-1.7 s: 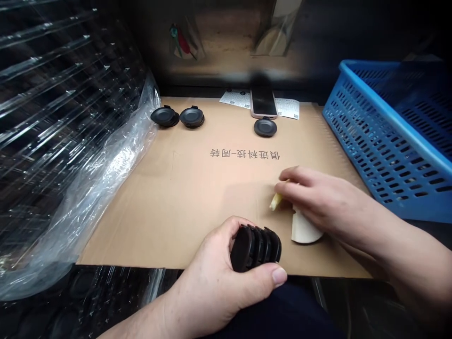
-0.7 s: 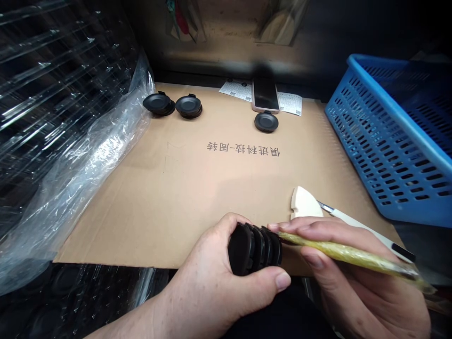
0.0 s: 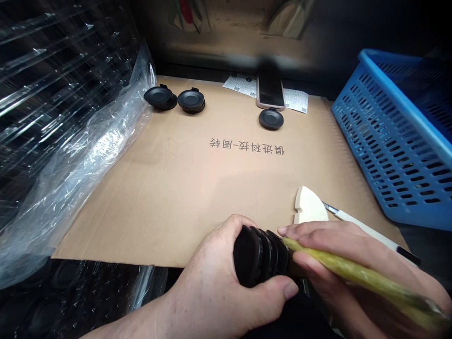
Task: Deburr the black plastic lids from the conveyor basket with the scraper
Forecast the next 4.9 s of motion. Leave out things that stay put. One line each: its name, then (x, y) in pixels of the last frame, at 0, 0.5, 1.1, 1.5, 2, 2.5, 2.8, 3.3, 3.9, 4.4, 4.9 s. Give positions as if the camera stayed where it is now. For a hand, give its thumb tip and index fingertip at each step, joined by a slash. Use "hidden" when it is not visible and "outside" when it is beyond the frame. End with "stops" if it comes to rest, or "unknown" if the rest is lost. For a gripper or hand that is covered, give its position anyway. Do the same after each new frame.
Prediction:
yellow scraper: (357, 275) (394, 304) (355, 274) (351, 272) (347, 283) (398, 295) (380, 269) (345, 261) (344, 265) (342, 275) (335, 288)
left hand: (295, 282)/(268, 249) (299, 282)/(267, 243) (298, 286)/(272, 243) (300, 287)/(272, 241) (297, 291)/(270, 242) (300, 283)/(266, 246) (298, 279)/(267, 242) (300, 280)/(271, 238) (299, 284)/(270, 240) (295, 289)/(272, 239) (283, 289)/(271, 243)
right hand: (297, 254)/(292, 243) (322, 271)/(317, 264) (301, 260)/(293, 245) (299, 258)/(291, 249) (287, 261)/(278, 254) (317, 281)/(324, 259) (312, 256)/(307, 235) (294, 252)/(284, 230) (298, 256)/(286, 236) (296, 258)/(283, 248) (280, 260)/(266, 250)

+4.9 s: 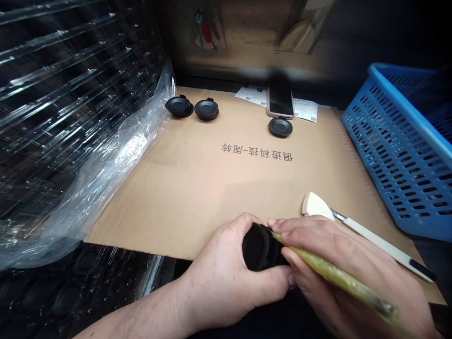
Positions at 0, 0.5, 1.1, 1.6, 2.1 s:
yellow scraper: (333, 273) (360, 266) (329, 242) (323, 261) (405, 259)
left hand: (288, 284)/(277, 242) (299, 283)/(276, 243) (304, 282)/(285, 238) (286, 280)/(288, 239) (301, 290)/(275, 249)
right hand: (286, 254)/(274, 244) (313, 256)/(303, 241) (289, 245)/(279, 228) (280, 247)/(266, 241) (337, 250)/(327, 224)

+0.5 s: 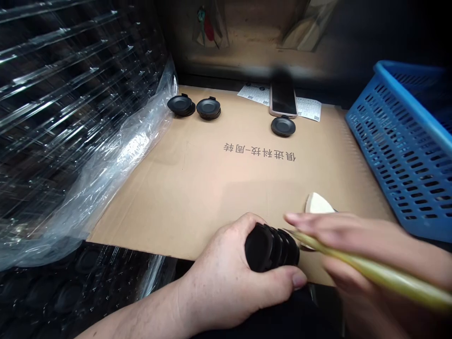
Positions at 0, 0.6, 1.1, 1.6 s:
yellow scraper: (371, 270) (337, 245) (331, 265) (422, 265)
left hand: (304, 285)/(279, 244) (310, 285)/(289, 240) (291, 282)/(292, 240) (307, 293)/(279, 251)
right hand: (319, 259)/(310, 244) (295, 247)/(285, 230) (286, 249)/(272, 243) (347, 254)/(336, 227)

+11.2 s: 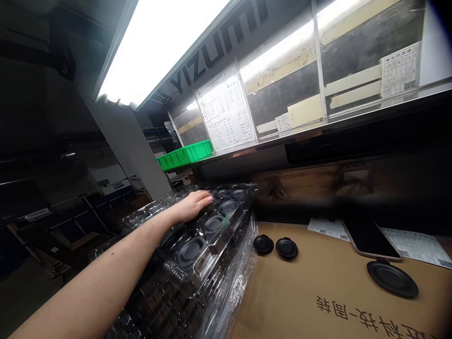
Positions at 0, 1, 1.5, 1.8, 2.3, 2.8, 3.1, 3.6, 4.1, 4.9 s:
stack of black plastic lids: (286, 248) (284, 235) (310, 274) (343, 325) outside outside outside outside outside outside
left hand: (215, 203)/(214, 200) (296, 239)/(283, 230) unknown

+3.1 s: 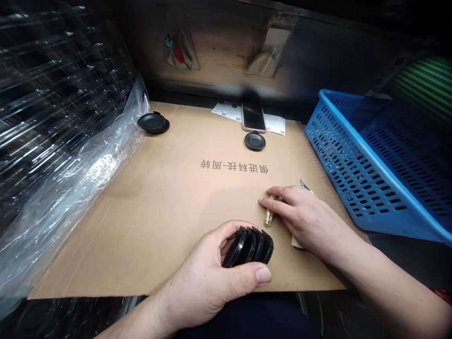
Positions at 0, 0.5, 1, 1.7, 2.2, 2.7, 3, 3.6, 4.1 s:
stack of black plastic lids: (249, 248) (253, 244) (255, 245) (254, 246) (258, 252) (256, 247) stops
yellow scraper: (270, 210) (349, 246) (340, 252) (338, 250) (329, 269) (363, 255) (341, 246) (325, 246) (326, 245)
left hand: (281, 270)/(264, 239) (283, 265)/(266, 241) (284, 266)/(268, 241) (285, 265)/(268, 241) (287, 268)/(271, 246) (285, 260)/(265, 243) (284, 258)/(266, 240) (285, 259)/(266, 241) (286, 262)/(268, 240)
right hand: (281, 205)/(266, 204) (301, 243)/(291, 229) (290, 248)/(290, 234) (289, 247)/(289, 233) (285, 254)/(275, 244) (317, 252)/(318, 240) (298, 244)/(285, 224) (287, 247)/(282, 230) (287, 246)/(283, 229)

